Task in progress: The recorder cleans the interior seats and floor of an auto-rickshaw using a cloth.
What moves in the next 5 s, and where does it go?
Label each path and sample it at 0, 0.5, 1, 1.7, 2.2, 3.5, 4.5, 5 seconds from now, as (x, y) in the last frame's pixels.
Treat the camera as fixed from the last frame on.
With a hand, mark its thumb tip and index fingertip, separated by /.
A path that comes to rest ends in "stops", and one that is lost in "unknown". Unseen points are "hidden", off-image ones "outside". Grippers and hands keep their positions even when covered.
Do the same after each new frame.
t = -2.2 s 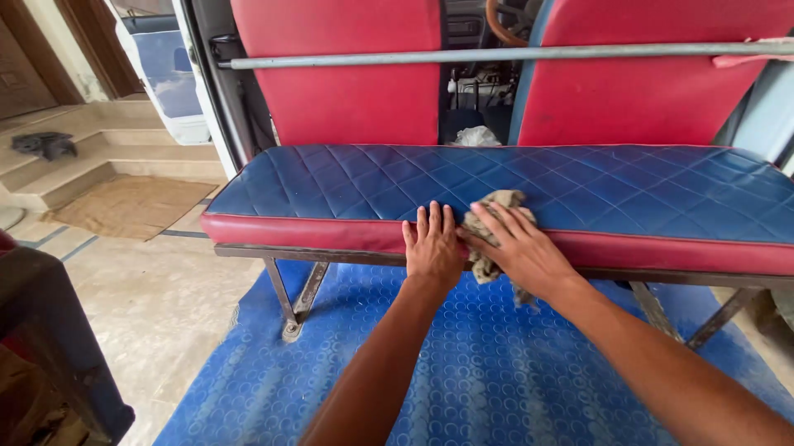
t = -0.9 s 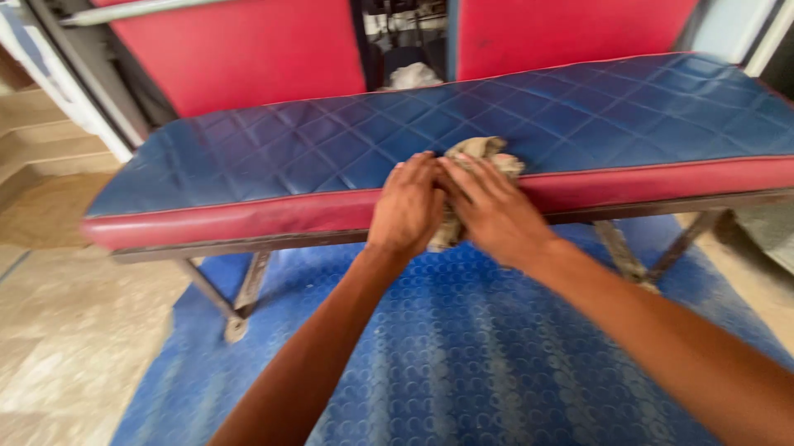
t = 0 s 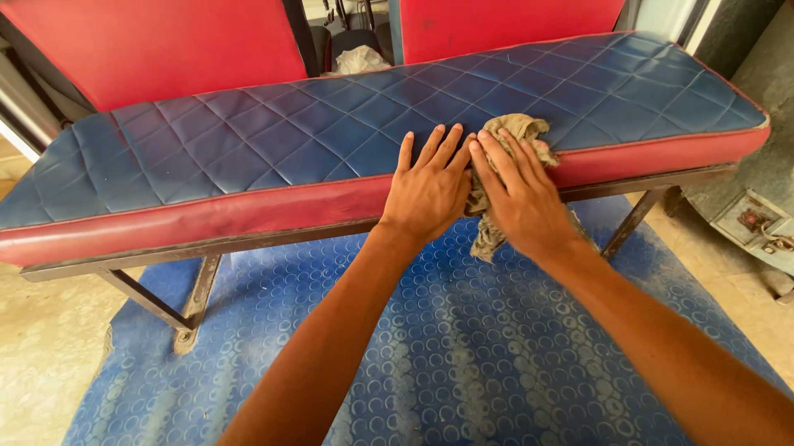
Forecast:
beige patterned cleaning cloth: (509, 167) (652, 160) (622, 194) (604, 201) (633, 197) (594, 241) (585, 253) (621, 202)
left hand: (466, 176)/(471, 135) (573, 181)/(570, 129) (564, 198)/(578, 134) (590, 186)/(590, 136) (549, 215)/(587, 173) (598, 235)/(618, 191) (590, 234)/(618, 190) (561, 237)/(593, 207)
right hand: (498, 180)/(477, 142) (625, 182)/(646, 129) (621, 189)/(654, 134) (530, 206)/(583, 179) (640, 195)/(693, 181) (602, 243)/(643, 225) (607, 247)/(625, 243) (614, 203)/(657, 186)

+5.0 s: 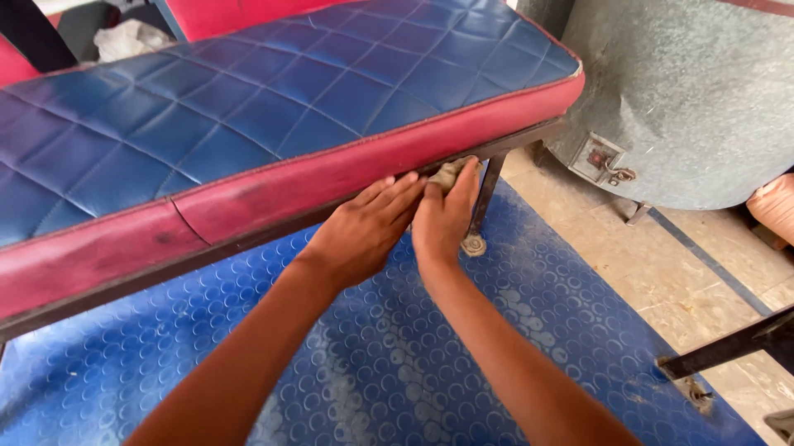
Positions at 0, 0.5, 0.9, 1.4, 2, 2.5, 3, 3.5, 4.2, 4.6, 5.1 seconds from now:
beige patterned cleaning cloth: (447, 176) (408, 187) (343, 218) (360, 205) (332, 224) (127, 315) (112, 320) (54, 360) outside (8, 387) outside
left hand: (394, 226)/(417, 187) (312, 248)/(343, 208) (296, 259)/(324, 221) (275, 251)/(314, 218) (157, 291)/(182, 262) (24, 319)/(31, 313) outside outside outside outside outside
right hand: (439, 178)/(475, 154) (407, 175)/(442, 161) (337, 206)/(361, 191) (351, 201)/(376, 189) (327, 208)/(348, 197) (136, 281)/(164, 266) (77, 309)/(64, 299) (28, 312)/(26, 309) outside outside outside

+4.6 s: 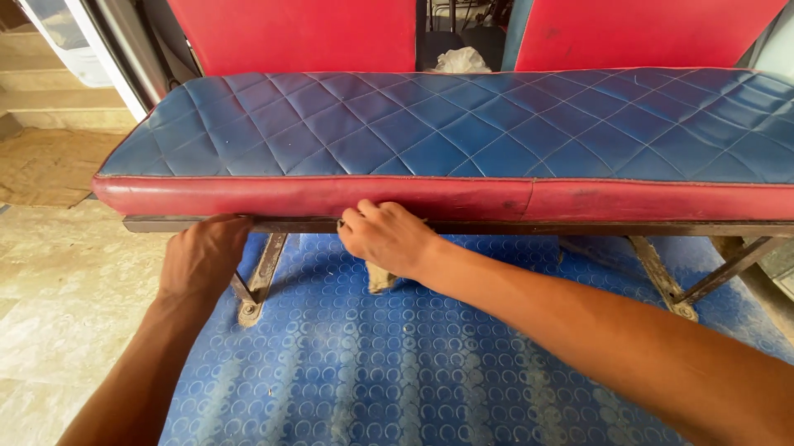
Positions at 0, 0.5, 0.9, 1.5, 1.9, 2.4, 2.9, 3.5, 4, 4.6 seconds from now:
beige patterned cleaning cloth: (378, 270) (345, 271) (375, 271) (237, 279) (236, 283) (312, 333) (435, 403) (492, 395) (496, 432) (536, 415)
left hand: (244, 226)/(248, 225) (278, 236)/(282, 236) (255, 235)/(268, 222) (172, 232)/(181, 220) (171, 237)/(175, 227) (244, 271)/(255, 234) (402, 414)/(423, 383) (462, 421)/(472, 394) (466, 434)/(475, 407) (467, 433)/(467, 396)
right hand: (360, 236)/(363, 236) (314, 241)/(322, 246) (371, 235)/(365, 229) (216, 242)/(223, 245) (186, 238)/(195, 241) (323, 307)/(326, 306) (473, 394)/(449, 374) (486, 417)/(494, 397) outside/(499, 440) (553, 430)/(551, 401)

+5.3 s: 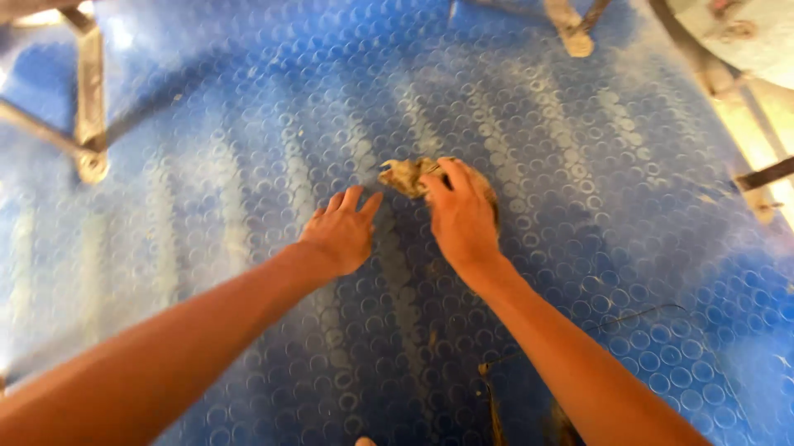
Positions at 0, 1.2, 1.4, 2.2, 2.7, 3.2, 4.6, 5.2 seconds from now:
beige patterned cleaning cloth: (419, 180) (432, 214) (406, 173) (414, 219) (417, 259) (408, 272) (507, 206) (567, 273)
left hand: (371, 237)/(378, 195) (340, 217)/(344, 198) (348, 234)/(359, 208) (331, 261)/(341, 238) (329, 258)/(338, 239) (300, 251)/(301, 230) (462, 212)/(457, 205) (537, 213)/(529, 188)
right hand: (434, 198)/(426, 177) (390, 226)/(369, 214) (427, 180)/(414, 169) (411, 215)/(404, 210) (420, 240)/(388, 233) (335, 300)/(329, 287) (534, 203)/(519, 190) (594, 282)/(562, 260)

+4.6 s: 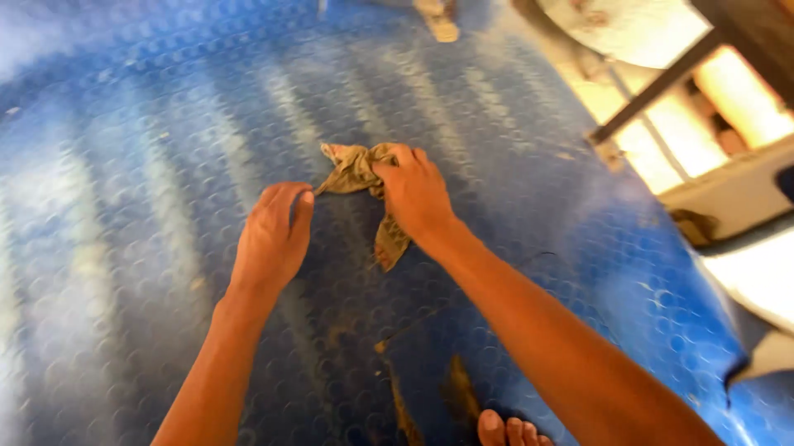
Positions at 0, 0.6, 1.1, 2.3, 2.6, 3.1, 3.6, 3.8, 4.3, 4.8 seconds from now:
beige patterned cleaning cloth: (370, 183) (427, 238) (459, 204) (551, 195) (571, 169) (496, 145) (458, 195) (405, 257) (516, 181) (382, 309)
left hand: (309, 193)/(307, 187) (394, 186)/(384, 162) (435, 187)/(430, 169) (477, 186)/(482, 161) (481, 192)/(488, 163) (428, 167)/(441, 139) (392, 150)/(397, 123) (398, 162)/(400, 141) (352, 198)/(351, 167) (327, 206)/(341, 182)
right hand: (394, 177)/(378, 166) (453, 241)/(419, 226) (477, 227)/(467, 206) (578, 195)/(566, 164) (574, 210)/(580, 197) (521, 153)/(519, 115) (411, 192)/(405, 166) (363, 280)/(336, 259) (531, 192)/(525, 146) (319, 309)/(301, 282)

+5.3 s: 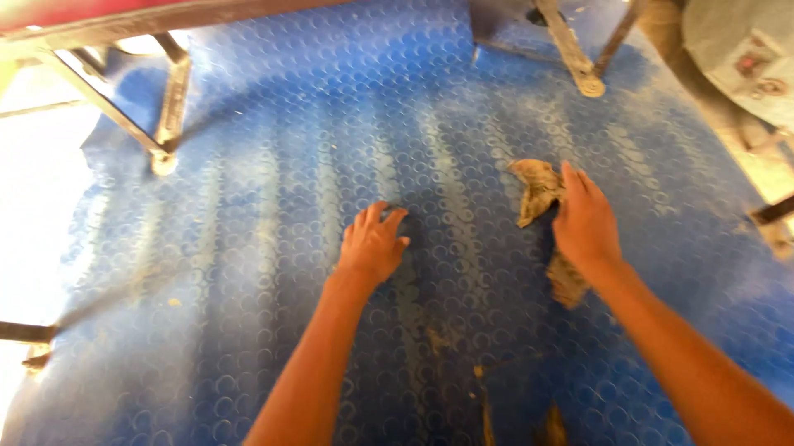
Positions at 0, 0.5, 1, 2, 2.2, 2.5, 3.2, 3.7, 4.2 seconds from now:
beige patterned cleaning cloth: (546, 204) (426, 312) (434, 187) (348, 192) (373, 203) (385, 237) (376, 212) (323, 271) (287, 227)
left hand: (403, 242)/(400, 211) (375, 232)/(392, 211) (342, 248)/(365, 222) (324, 231)/(330, 207) (325, 228)/(321, 205) (320, 257)/(308, 248) (296, 255)/(292, 226) (254, 251)/(260, 243) (224, 255)/(225, 239)
right hand: (565, 200)/(564, 158) (418, 317)/(394, 295) (452, 182)/(436, 150) (362, 178)/(348, 152) (343, 204)/(322, 183) (339, 252)/(315, 234) (353, 198)/(340, 184) (281, 277)/(261, 271) (264, 242)/(238, 227)

